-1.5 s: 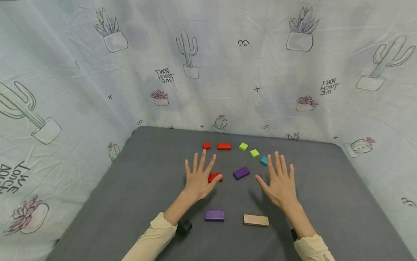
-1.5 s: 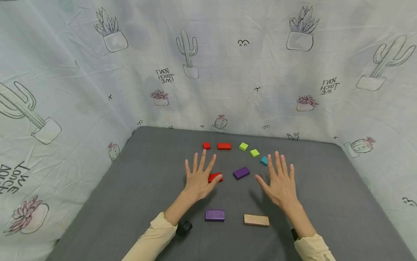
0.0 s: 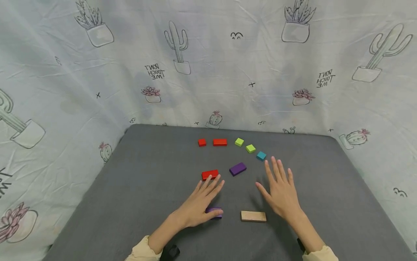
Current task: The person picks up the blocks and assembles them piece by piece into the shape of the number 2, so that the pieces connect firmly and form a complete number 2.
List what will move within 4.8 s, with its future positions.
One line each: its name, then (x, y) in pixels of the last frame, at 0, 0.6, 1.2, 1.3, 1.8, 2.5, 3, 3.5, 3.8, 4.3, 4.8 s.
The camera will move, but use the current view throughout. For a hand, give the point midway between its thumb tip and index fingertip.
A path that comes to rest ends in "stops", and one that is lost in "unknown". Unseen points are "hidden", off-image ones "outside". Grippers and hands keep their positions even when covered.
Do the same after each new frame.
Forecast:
purple rectangular block: (214, 212) (214, 212) (214, 211) (214, 211) (215, 201) (220, 198) (222, 201) stops
left hand: (221, 199) (220, 208) (218, 216) (218, 215) (218, 205) (223, 203) (226, 205) stops

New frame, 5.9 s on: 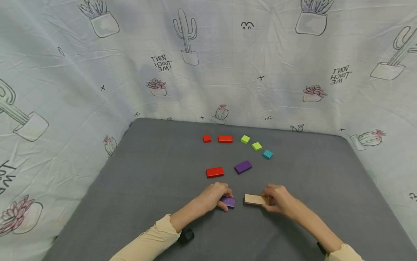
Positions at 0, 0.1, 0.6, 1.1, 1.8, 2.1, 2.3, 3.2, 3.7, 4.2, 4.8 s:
plain wooden block: (257, 200) (256, 199) (252, 198) (250, 198) (246, 200) (245, 200) (242, 199) (239, 201) (237, 202) hidden hidden
left hand: (230, 207) (230, 207) (230, 207) (230, 207) (230, 207) (230, 206) (229, 206) (227, 204) (227, 204) (227, 204) (210, 171)
right hand: (261, 204) (260, 204) (256, 202) (253, 202) (249, 204) (241, 204) (237, 204) (231, 207) stops

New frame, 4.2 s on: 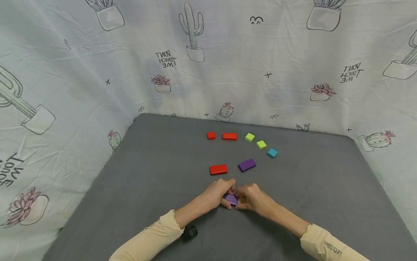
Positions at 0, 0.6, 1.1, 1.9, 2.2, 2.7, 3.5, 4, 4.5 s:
red rectangular block: (218, 170) (218, 170) (218, 170) (223, 172) (226, 169) (230, 176) (230, 185) stops
left hand: (231, 202) (214, 169) (214, 168) (221, 173) (224, 171) (228, 178) (229, 186) stops

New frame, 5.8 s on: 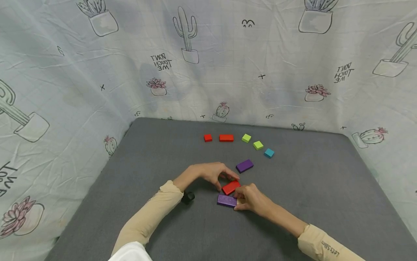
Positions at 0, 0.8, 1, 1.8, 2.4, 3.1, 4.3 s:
left hand: (229, 187) (227, 196) stops
right hand: (233, 207) (233, 207) (233, 206) (241, 182) (245, 165) (247, 164) (243, 170)

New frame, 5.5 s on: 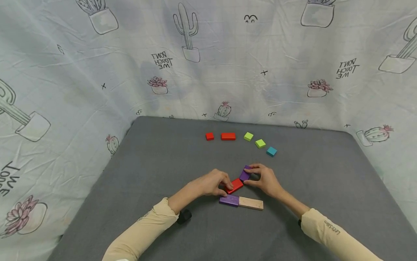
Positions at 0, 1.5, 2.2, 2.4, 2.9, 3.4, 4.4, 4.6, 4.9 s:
small teal block: (272, 151) (271, 152) (274, 149) (278, 144) (273, 135) (264, 139) (254, 159) (255, 163) (255, 164)
right hand: (243, 178) (274, 148) (274, 148) (276, 144) (271, 135) (262, 140) (254, 161) (254, 163) (254, 166)

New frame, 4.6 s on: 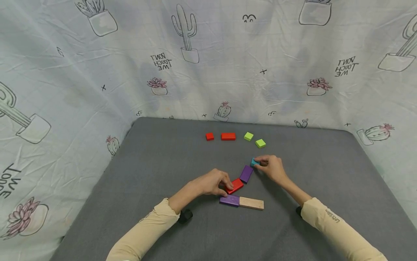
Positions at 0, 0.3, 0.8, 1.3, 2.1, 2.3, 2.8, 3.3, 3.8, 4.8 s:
small lime green block: (261, 143) (261, 143) (261, 143) (261, 143) (261, 143) (261, 143) (261, 143) (260, 141) (256, 129) (242, 146)
right hand: (253, 163) (254, 165) (252, 166) (251, 166) (247, 162) (247, 162) (261, 141) (259, 143) (255, 129) (241, 147)

